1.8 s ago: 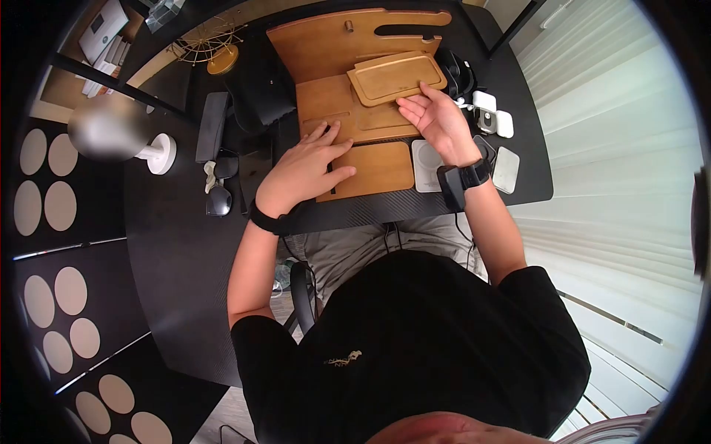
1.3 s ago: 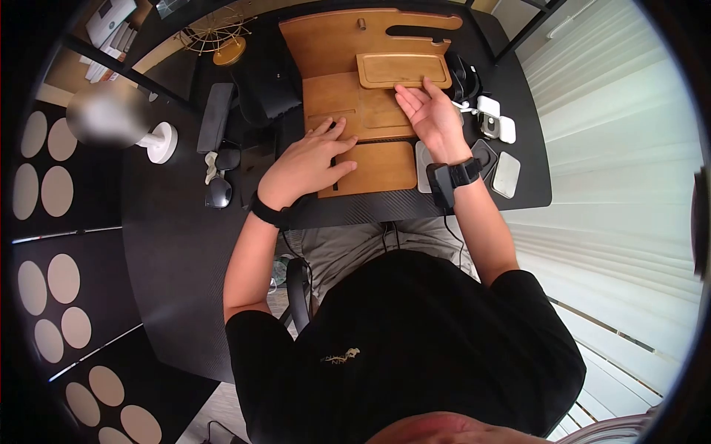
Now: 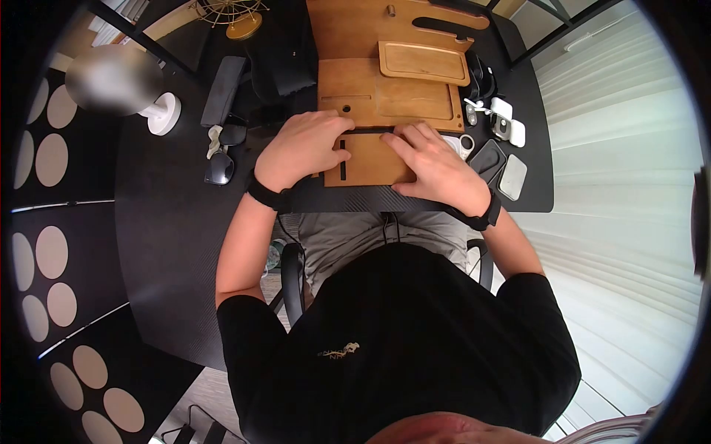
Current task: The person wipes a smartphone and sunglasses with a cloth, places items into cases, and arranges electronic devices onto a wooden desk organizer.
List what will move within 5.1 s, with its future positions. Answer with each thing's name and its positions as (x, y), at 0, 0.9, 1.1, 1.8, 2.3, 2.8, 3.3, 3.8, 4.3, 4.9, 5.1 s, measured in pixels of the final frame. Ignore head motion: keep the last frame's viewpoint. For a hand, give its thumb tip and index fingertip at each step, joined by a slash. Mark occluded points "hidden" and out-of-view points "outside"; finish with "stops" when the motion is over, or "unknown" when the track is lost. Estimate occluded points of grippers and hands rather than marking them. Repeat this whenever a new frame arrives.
slotted wooden phone stand panel: (372, 160) (344, 53) stops
small notched wooden ledge piece: hidden (310, 153) (310, 153) (310, 153) (310, 153) (344, 112) (351, 97) stops
left hand: (343, 150)/(349, 123) (326, 72)/(329, 56) (327, 75)/(330, 58) (329, 76)/(331, 61) (293, 110)/(311, 96) (328, 127)/(322, 120) (337, 105)/(333, 98) (337, 98)/(327, 94) (336, 96)/(333, 88) (253, 117)/(244, 103) (236, 145)/(225, 134)
right hand: (404, 182)/(388, 138) (466, 128)/(479, 102) (470, 129)/(482, 104) (463, 134)/(475, 109) (477, 135)/(488, 111) (469, 135)/(479, 116) (475, 145)/(484, 126) (474, 147)/(482, 130) (472, 148)/(479, 130) stops

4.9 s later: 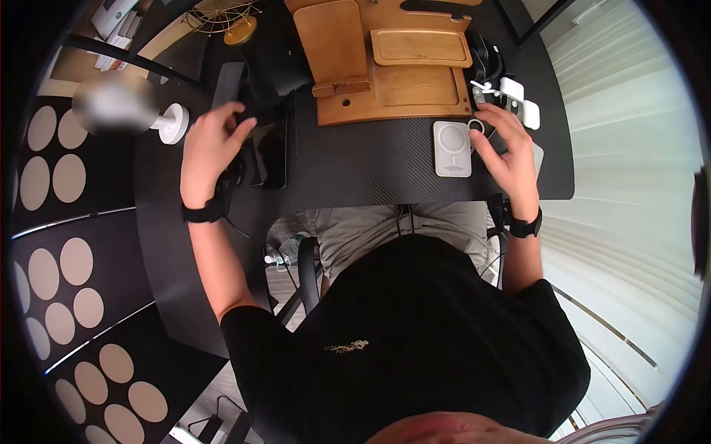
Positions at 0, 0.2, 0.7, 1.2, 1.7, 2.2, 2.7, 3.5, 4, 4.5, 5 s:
pale green cleaning cloth: (221, 143) (221, 143) (221, 141) (221, 142) (209, 137) (335, 177) (345, 160) (343, 182) (393, 149) (418, 135) (452, 131)
black smartphone: (270, 149) (270, 149) (270, 149) (270, 149) (270, 149) (270, 149) (270, 149) (270, 149) (271, 142) (276, 148) (346, 148)
left hand: (250, 122)/(240, 109) (239, 149)/(228, 139) (218, 150)/(211, 145) (217, 146)/(215, 140) (199, 134)/(199, 132) (312, 175)/(316, 164) (320, 184)/(322, 170) (315, 164)/(317, 163) (288, 167)/(254, 125) (273, 179)/(255, 131) (335, 149)/(342, 133)
right hand: (473, 134)/(479, 115) (472, 134)/(477, 114) (467, 133)/(472, 113) (460, 136)/(465, 116) (453, 142)/(458, 122) (351, 161)/(343, 134) (361, 137)/(354, 137) (343, 158)/(334, 165) (397, 117)/(384, 126) (429, 103)/(418, 106) (473, 101)/(458, 100)

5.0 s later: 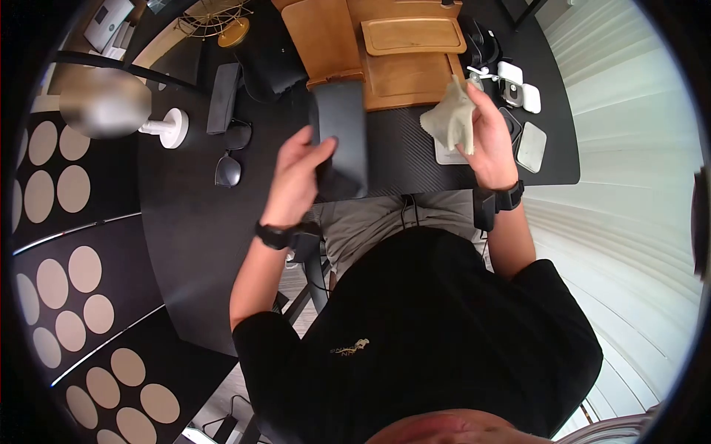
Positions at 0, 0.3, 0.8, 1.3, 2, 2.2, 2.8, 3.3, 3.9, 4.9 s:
pale green cleaning cloth: (450, 118) (473, 125) (406, 88) (387, 154) (379, 141) (386, 159) (412, 89) (389, 160) (396, 100) (411, 130)
black smartphone: (339, 139) (400, 120) (374, 124) (371, 123) (381, 122) (372, 126) (367, 142) (369, 127) (374, 138) (372, 133)
left hand: (332, 141)/(338, 126) (389, 114)/(403, 98) (371, 106)/(400, 98) (364, 101)/(400, 97) (366, 101)/(402, 101) (359, 98)/(399, 97) (374, 108)/(414, 109) (362, 98)/(405, 98) (369, 105)/(406, 104) (365, 100)/(409, 102)
right hand: (469, 85)/(454, 85) (492, 101)/(482, 97) (408, 118)/(404, 104) (399, 186)/(387, 170) (386, 174)/(378, 158) (398, 190)/(382, 172) (410, 127)/(406, 105) (395, 191)/(380, 172) (396, 142)/(389, 118) (412, 168)/(406, 146)

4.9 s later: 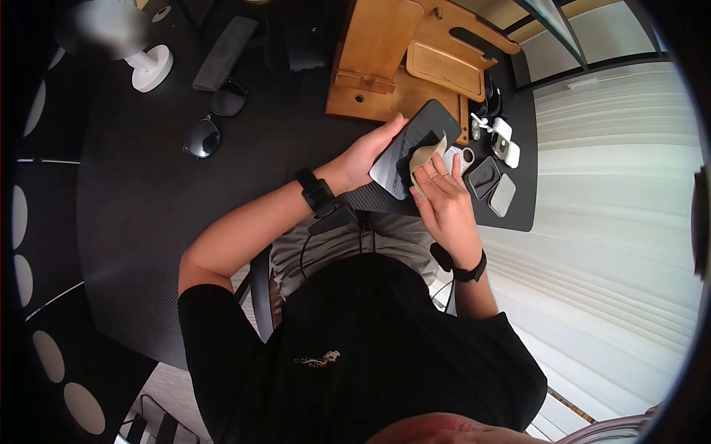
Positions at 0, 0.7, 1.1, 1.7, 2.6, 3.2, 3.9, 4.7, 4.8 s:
pale green cleaning cloth: (427, 157) (427, 161) (428, 159) (426, 154) (428, 154) (428, 151) (428, 151) (429, 144) (433, 143)
right hand: (416, 192)/(417, 170) (417, 191)/(415, 167) (418, 190)/(416, 168) (417, 184)/(416, 162) (416, 188)/(418, 166) (417, 187)/(418, 164) (417, 188)/(418, 164) (420, 182)/(420, 160) (424, 179)/(424, 158)

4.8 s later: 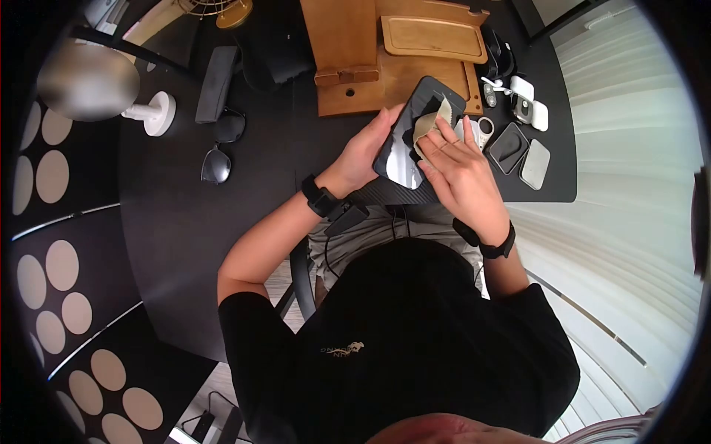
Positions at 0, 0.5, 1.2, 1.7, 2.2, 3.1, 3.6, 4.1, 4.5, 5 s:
pale green cleaning cloth: (430, 123) (436, 94) (408, 159) (427, 101) (408, 154) (425, 117) (386, 140) (430, 92) (382, 116) (416, 138)
black smartphone: (418, 132) (415, 129) (414, 125) (413, 126) (413, 122) (403, 117) stops
left hand: (387, 105)/(423, 106) (379, 100)/(423, 104) (370, 94)/(420, 100) (373, 96)/(422, 101) (366, 93)/(413, 99) (350, 85)/(406, 91) (353, 88)/(402, 96) (356, 88)/(407, 93) (352, 90)/(402, 94) (354, 89)/(408, 92)
right hand: (428, 165)/(423, 142) (416, 141)/(428, 113) (407, 202)/(410, 174) (412, 148)/(426, 111) (407, 204)/(407, 171) (425, 163)/(430, 126) (390, 195)/(387, 158) (428, 144)/(434, 99) (383, 175)/(379, 127) (423, 203)/(419, 156)

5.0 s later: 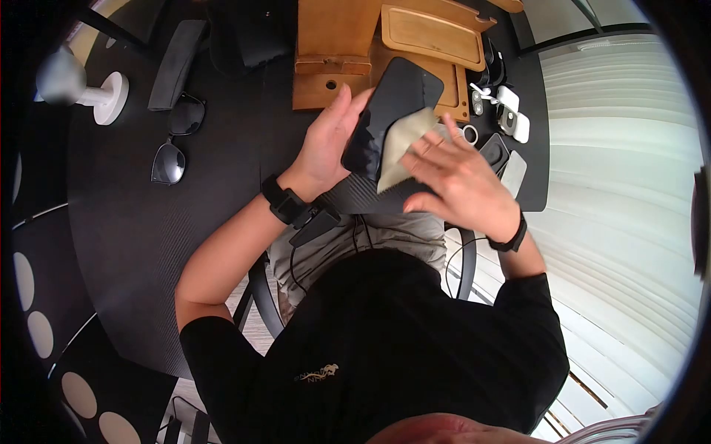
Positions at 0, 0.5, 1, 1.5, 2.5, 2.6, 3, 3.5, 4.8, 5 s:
pale green cleaning cloth: (404, 144) (392, 86) (377, 170) (422, 148) (405, 96) (404, 89) (355, 110) (392, 83) (372, 114) (350, 148)
black smartphone: (392, 121) (389, 128) (395, 119) (397, 124) (373, 137) (374, 138) (364, 130) (370, 137) (363, 127) (362, 126)
left hand: (343, 81)/(400, 92) (349, 84)/(399, 94) (346, 80)/(399, 91) (370, 96)/(402, 94) (354, 93)/(399, 99) (358, 98)/(399, 101) (342, 86)/(389, 88) (347, 92)/(396, 98) (339, 80)/(387, 82) (339, 80)/(403, 102)
right hand: (407, 217)/(405, 165) (383, 152)/(391, 94) (382, 237)/(377, 189) (414, 201)/(428, 145) (370, 163)/(403, 93) (369, 157)/(405, 85) (342, 202)/(348, 127) (368, 153)/(396, 91) (364, 212)/(379, 158) (358, 250)/(352, 186)

